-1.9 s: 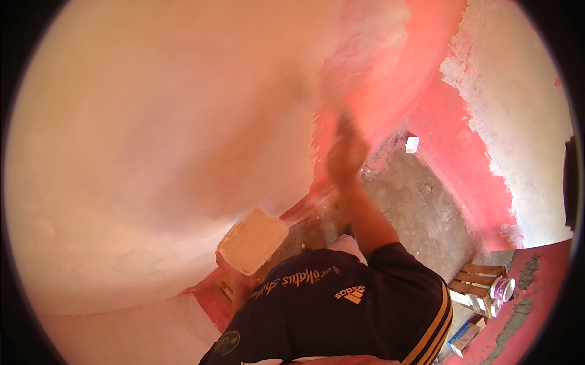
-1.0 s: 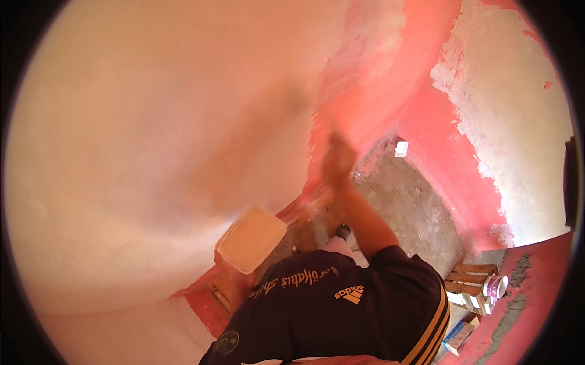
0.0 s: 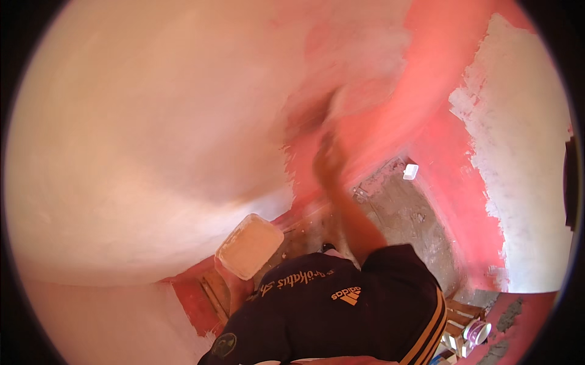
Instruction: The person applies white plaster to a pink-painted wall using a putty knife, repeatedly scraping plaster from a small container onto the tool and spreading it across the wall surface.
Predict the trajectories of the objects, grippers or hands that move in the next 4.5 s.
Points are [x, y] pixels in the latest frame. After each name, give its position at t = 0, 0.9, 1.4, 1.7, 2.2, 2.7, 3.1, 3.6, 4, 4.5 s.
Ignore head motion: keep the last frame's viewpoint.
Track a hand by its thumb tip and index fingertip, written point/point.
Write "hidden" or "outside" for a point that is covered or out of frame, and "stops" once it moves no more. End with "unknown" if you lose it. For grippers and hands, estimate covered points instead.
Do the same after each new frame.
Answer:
putty knife: [334, 111] [438, 59] [409, 62] [297, 141] [407, 66] [459, 75] [376, 81] [259, 93] [378, 12] [465, 62]
rectangular plastic tub of plaster: [250, 246] [283, 233] [273, 235] [265, 239] [244, 249] [234, 266] [231, 275] [233, 277] [231, 268] [246, 261]
left hand: [223, 252]/[235, 239] [241, 245]/[256, 227] [235, 247]/[248, 231] [228, 248]/[242, 234] [221, 256]/[230, 242] [242, 284]/[246, 264] [239, 287]/[236, 270] [221, 279]/[228, 263] [242, 275]/[233, 260] [218, 266]/[234, 258]
right hand: [339, 135]/[340, 124] [427, 71]/[430, 64] [403, 93]/[403, 77] [319, 149]/[319, 130] [398, 93]/[399, 78] [434, 81]/[439, 67] [369, 123]/[373, 96] [311, 119]/[298, 69] [376, 55]/[378, 32] [451, 72]/[461, 59]

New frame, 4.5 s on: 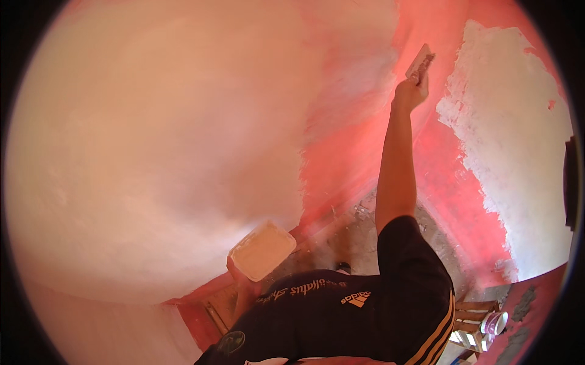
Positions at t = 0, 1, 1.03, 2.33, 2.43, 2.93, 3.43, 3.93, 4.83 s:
putty knife: [420, 64] [377, 142] [376, 144] [370, 198] [376, 176] [338, 196] [306, 219] [284, 230] [298, 201]
rectangular plastic tub of plaster: [262, 251] [329, 209] [329, 206] [326, 191] [329, 196] [335, 216] [307, 219] [291, 225] [303, 226]
left hand: [235, 256]/[251, 249] [290, 218]/[297, 204] [289, 216]/[296, 202] [293, 206]/[304, 190] [295, 210]/[303, 194] [301, 216]/[317, 203] [269, 221]/[287, 208] [258, 219]/[279, 212] [264, 219]/[290, 213]
right hand: [411, 74]/[419, 63] [390, 146]/[383, 138] [389, 150]/[382, 141] [382, 201]/[378, 198] [386, 179]/[383, 176] [352, 197]/[344, 194] [322, 218]/[319, 217] [297, 230]/[285, 226] [303, 189]/[294, 181]

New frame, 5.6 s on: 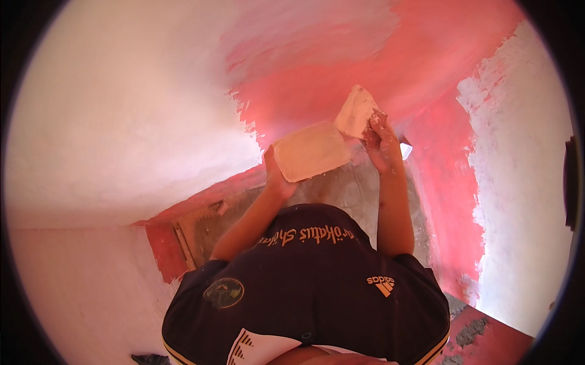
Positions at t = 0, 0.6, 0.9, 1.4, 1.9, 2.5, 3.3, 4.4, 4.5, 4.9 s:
putty knife: [360, 113] [323, 84] [324, 110] [271, 115] [252, 130] [319, 94] [249, 112] [266, 103] [326, 79] [263, 104]
rectangular plastic tub of plaster: [311, 151] [257, 175] [235, 185] [208, 181] [192, 185] [188, 188] [185, 191] [185, 193] stops
left hand: [272, 142]/[297, 137] [239, 181]/[242, 168] [217, 197]/[219, 183] [188, 191]/[196, 176] [172, 187]/[181, 175] [164, 187]/[182, 178] [175, 196]/[182, 185] [161, 197]/[179, 183] [159, 198]/[178, 184] [157, 201]/[172, 185]
right hand: [373, 120]/[369, 109] [316, 87]/[324, 76] [316, 112]/[319, 108] [288, 124]/[292, 117] [263, 138]/[268, 131] [314, 114]/[318, 106] [249, 134]/[250, 124] [272, 122]/[274, 113] [320, 92]/[326, 82] [261, 123]/[263, 114]

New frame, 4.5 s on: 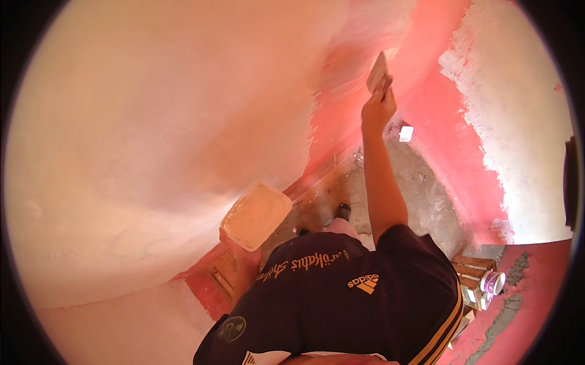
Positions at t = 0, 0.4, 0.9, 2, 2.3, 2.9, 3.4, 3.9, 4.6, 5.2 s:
putty knife: [378, 74] [334, 102] [329, 102] [324, 135] [310, 125] [317, 149] [347, 122] [315, 141] [380, 82] [380, 88]
rectangular plastic tub of plaster: [256, 215] [259, 218] [261, 216] [260, 212] [257, 212] [256, 213] [256, 214] [260, 212] [277, 206] [263, 208]
left hand: [226, 231]/[244, 210] [229, 233]/[241, 211] [268, 228]/[250, 215] [236, 217]/[248, 205] [228, 219]/[241, 206] [225, 221]/[239, 207] [246, 222]/[237, 213] [231, 220]/[243, 207] [263, 209]/[259, 203] [228, 222]/[245, 205]
right hand: [379, 84]/[376, 77] [338, 119]/[332, 112] [338, 120]/[334, 119] [339, 136]/[336, 131] [309, 140]/[312, 131] [323, 151]/[321, 138] [353, 135]/[348, 128] [323, 148]/[322, 139] [384, 92]/[377, 92] [371, 98]/[367, 93]

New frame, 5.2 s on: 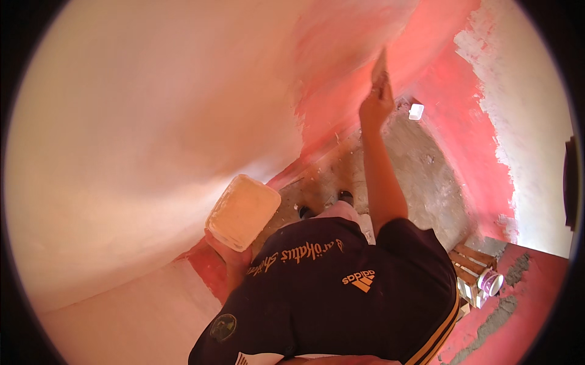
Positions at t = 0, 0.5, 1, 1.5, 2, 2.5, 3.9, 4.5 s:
putty knife: [379, 69] [398, 66] [395, 62] [391, 39] [402, 26] [426, 10] [382, 118] [384, 153]
rectangular plastic tub of plaster: [243, 212] [238, 216] [237, 219] [236, 218] [239, 221] [248, 215] [380, 138] [374, 152]
left hand: [207, 229]/[225, 209] [208, 226]/[221, 209] [241, 230]/[232, 212] [227, 223]/[232, 210] [222, 236]/[237, 213] [213, 234]/[226, 209] [341, 121]/[360, 114] [332, 136]/[351, 127]
right hand: [367, 82]/[362, 75] [390, 74]/[389, 69] [390, 69]/[388, 60] [387, 51]/[385, 44] [398, 37]/[398, 28] [431, 17]/[433, 11] [404, 124]/[398, 119] [406, 146]/[396, 145]

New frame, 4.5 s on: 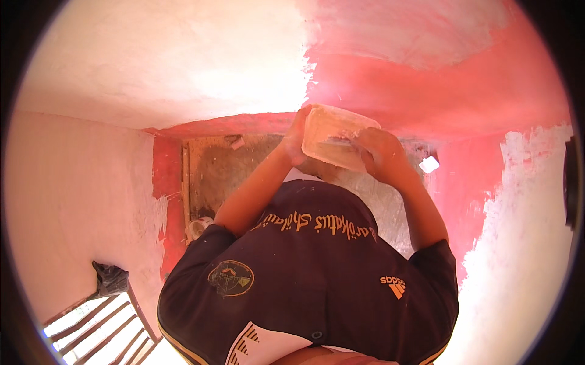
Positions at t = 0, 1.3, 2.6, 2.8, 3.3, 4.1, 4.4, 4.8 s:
putty knife: [338, 140] [334, 125] [412, 107] [417, 87] [420, 93] [347, 71] [408, 88] [298, 88]
rectangular plastic tub of plaster: [336, 138] [335, 139] [321, 127] [283, 122] [220, 126] [210, 116] [210, 119] [214, 122]
left hand: [311, 103]/[333, 107] [311, 103]/[335, 114] [301, 121]/[316, 113] [257, 114]/[274, 107] [196, 114]/[214, 109] [199, 117]/[204, 107] [206, 122]/[206, 111] [190, 113]/[207, 110]
right hand: [362, 149]/[353, 142] [341, 127]/[330, 109] [416, 118]/[421, 109] [408, 92]/[410, 89] [408, 98]/[407, 95] [346, 83]/[347, 81] [406, 94]/[405, 93] [332, 91]/[336, 86]

